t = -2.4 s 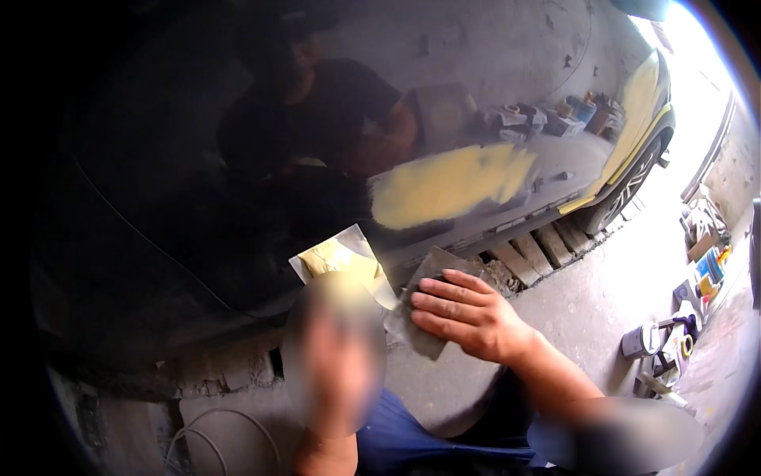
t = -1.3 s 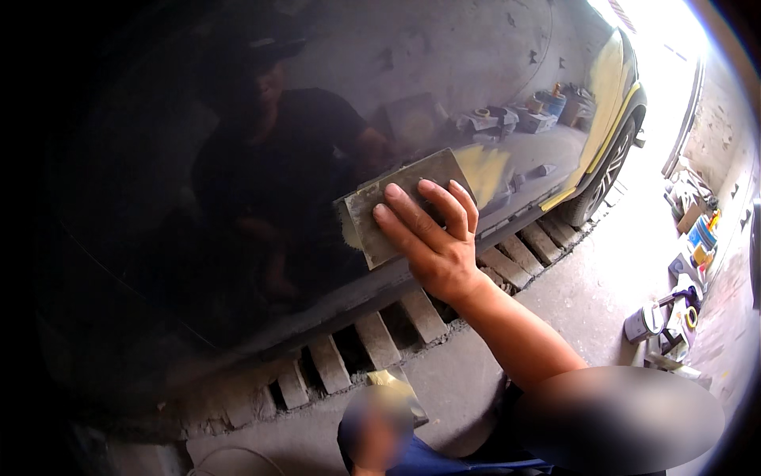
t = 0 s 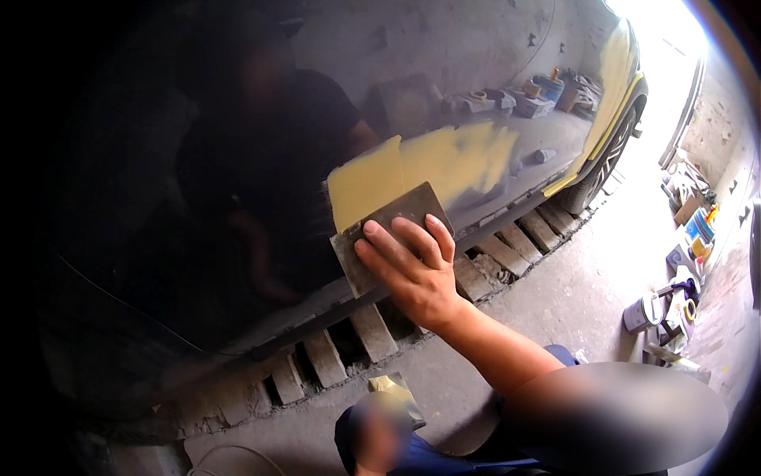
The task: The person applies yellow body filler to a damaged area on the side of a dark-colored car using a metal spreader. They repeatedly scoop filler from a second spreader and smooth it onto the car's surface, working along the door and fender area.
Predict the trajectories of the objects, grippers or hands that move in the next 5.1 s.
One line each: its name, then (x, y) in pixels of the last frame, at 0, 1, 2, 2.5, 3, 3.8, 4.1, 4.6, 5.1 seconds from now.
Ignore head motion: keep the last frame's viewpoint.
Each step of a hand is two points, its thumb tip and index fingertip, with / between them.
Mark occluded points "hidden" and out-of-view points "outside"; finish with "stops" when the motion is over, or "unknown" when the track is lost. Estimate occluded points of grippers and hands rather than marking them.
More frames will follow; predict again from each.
wide grey metal spreader: (391, 238) (385, 255) (393, 188) (383, 259) (426, 174) (429, 200) (416, 180) (417, 247) (396, 191)
right hand: (387, 268)/(363, 243) (385, 284)/(359, 259) (382, 224)/(358, 190) (381, 291)/(357, 265) (416, 206)/(395, 173) (421, 220)/(401, 193) (414, 208)/(391, 180) (417, 273)/(394, 251) (389, 223)/(365, 190)

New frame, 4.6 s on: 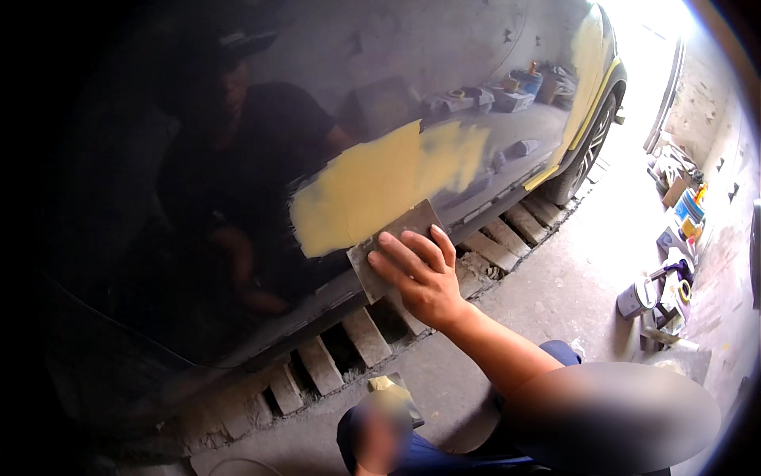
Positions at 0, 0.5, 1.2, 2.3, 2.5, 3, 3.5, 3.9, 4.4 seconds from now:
wide grey metal spreader: (398, 250) (371, 197) (399, 369) (392, 196) (367, 192) (363, 255) (354, 198) (364, 263) (402, 167)
metal spreader with yellow filler mound: (395, 401) (394, 402) (335, 357) (337, 394) (353, 412) stops
left hand: (399, 418)/(396, 411) (404, 415)/(399, 407) (361, 386)/(346, 371) (347, 423)/(326, 388) (358, 434)/(342, 403) stops
right hand: (401, 276)/(375, 256) (367, 229)/(339, 199) (397, 382)/(377, 350) (383, 229)/(353, 202) (362, 228)/(332, 199) (366, 285)/(335, 262) (353, 235)/(323, 200) (368, 295)/(337, 269) (396, 197)/(371, 165)

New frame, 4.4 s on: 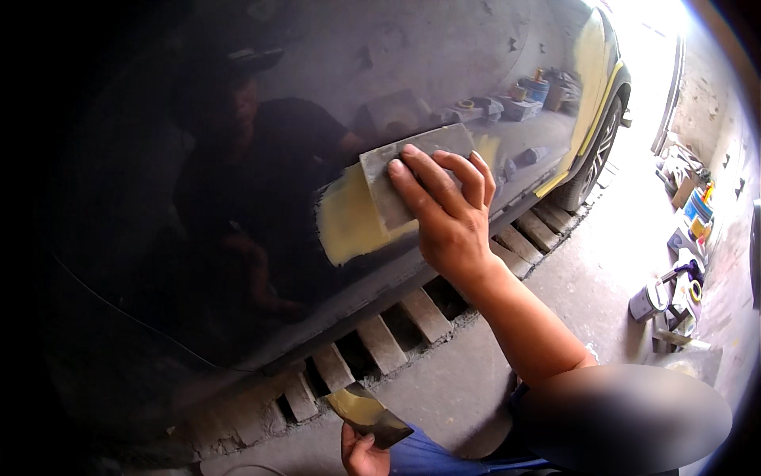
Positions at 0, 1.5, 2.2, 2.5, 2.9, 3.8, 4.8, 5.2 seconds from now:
wide grey metal spreader: (422, 175) (395, 189) (458, 193) (427, 188) (434, 264) (443, 152) (444, 177) (425, 187)
metal spreader with yellow filler mound: (367, 414) (323, 389) (330, 392) (333, 391) (343, 379) (343, 368) (359, 380) (361, 379)
left hand: (371, 439)/(356, 405) (336, 421)/(302, 380) (342, 424)/(312, 384) (345, 422)/(316, 382) (352, 410)/(326, 368) (354, 401)/(327, 358) (365, 409)/(343, 368) (369, 409)/(347, 367)
right hand: (417, 203)/(394, 173) (393, 219)/(368, 183) (451, 213)/(437, 182) (428, 212)/(405, 184) (438, 288)/(414, 263) (440, 177)/(421, 145) (441, 203)/(421, 171) (428, 212)/(404, 180)

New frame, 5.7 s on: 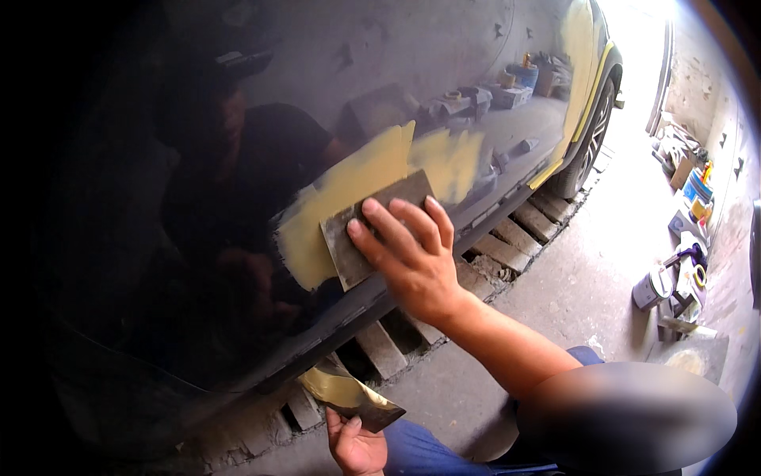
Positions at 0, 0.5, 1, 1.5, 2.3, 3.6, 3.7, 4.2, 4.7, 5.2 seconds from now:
wide grey metal spreader: (382, 228) (404, 272) (419, 240) (442, 354) (497, 334) (507, 239) (494, 200) (450, 162) (442, 166) (438, 236)
metal spreader with yellow filler mound: (350, 397) (346, 398) (349, 393) (371, 348) (467, 312) (387, 327) (403, 355) (431, 403) stops
left hand: (359, 425)/(336, 385) (356, 426)/(332, 385) (356, 424)/(333, 384) (378, 383)/(354, 339) (448, 356)/(452, 322) (393, 371)/(377, 330) (407, 395)/(391, 351) (440, 419)/(430, 410) (431, 420)/(427, 413) (429, 422)/(427, 418)
right hand: (386, 257)/(356, 227) (412, 291)/(386, 265) (426, 263)/(397, 240) (441, 376)/(421, 340) (493, 325)/(493, 295) (510, 250)/(501, 227) (502, 212)/(488, 185) (448, 184)/(431, 149) (440, 188)/(420, 156) (439, 260)/(419, 237)

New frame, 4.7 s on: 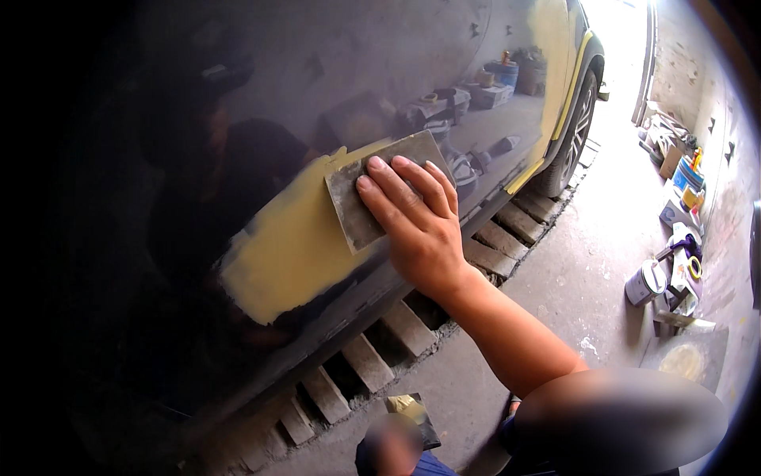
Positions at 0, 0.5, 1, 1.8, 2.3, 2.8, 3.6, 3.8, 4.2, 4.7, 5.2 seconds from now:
wide grey metal spreader: (389, 189) (397, 260) (396, 201) (378, 177) (388, 262) (390, 179) (427, 380) (405, 384) (394, 165) (370, 267) (422, 171)
metal spreader with yellow filler mound: (411, 420) (411, 420) (410, 421) (411, 419) (411, 420) (411, 419) (358, 380) (326, 379) (319, 405) (337, 415) (343, 412)
left hand: (414, 436)/(410, 430) (413, 438)/(411, 434) (412, 437)/(411, 434) (416, 433)/(410, 427) (418, 435)/(413, 430) (415, 435)/(411, 429) (370, 400)/(367, 386) (331, 416)/(316, 375) (310, 428)/(304, 401) (346, 442)/(316, 409) (350, 438)/(324, 405)
right hand: (390, 212)/(362, 181) (401, 284)/(375, 263) (401, 220)/(373, 193) (385, 198)/(352, 167) (396, 287)/(367, 267) (399, 205)/(365, 173) (419, 395)/(396, 363) (431, 393)/(393, 379) (396, 188)/(367, 153) (381, 294)/(347, 273) (428, 190)/(401, 159)

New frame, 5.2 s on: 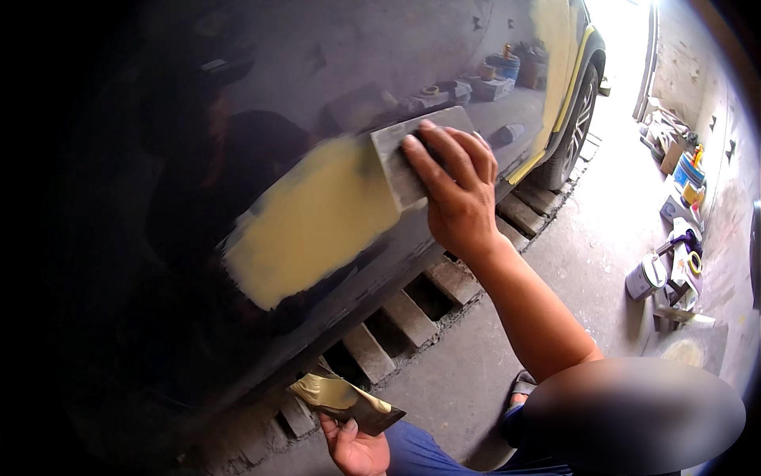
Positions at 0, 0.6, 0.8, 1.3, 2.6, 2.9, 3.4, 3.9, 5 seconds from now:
wide grey metal spreader: (427, 157) (420, 247) (445, 156) (390, 251) (421, 316) (444, 291) (461, 230) (445, 171) (436, 215)
metal spreader with yellow filler mound: (346, 401) (348, 395) (351, 395) (353, 392) (335, 320) (348, 306) (344, 329) (429, 403) (428, 404)
left hand: (353, 427)/(327, 394) (355, 423)/(329, 389) (356, 423)/(331, 388) (359, 421)/(334, 387) (361, 363)/(328, 327) (367, 357)/(345, 322) (357, 373)/(341, 341) (441, 416)/(434, 401) (434, 417)/(428, 405)
right hand: (432, 177)/(406, 146) (428, 263)/(403, 238) (447, 175)/(431, 139) (397, 278)/(366, 255) (440, 341)/(402, 335) (455, 311)/(425, 302) (469, 246)/(450, 224) (450, 188)/(430, 160) (439, 235)/(418, 211)

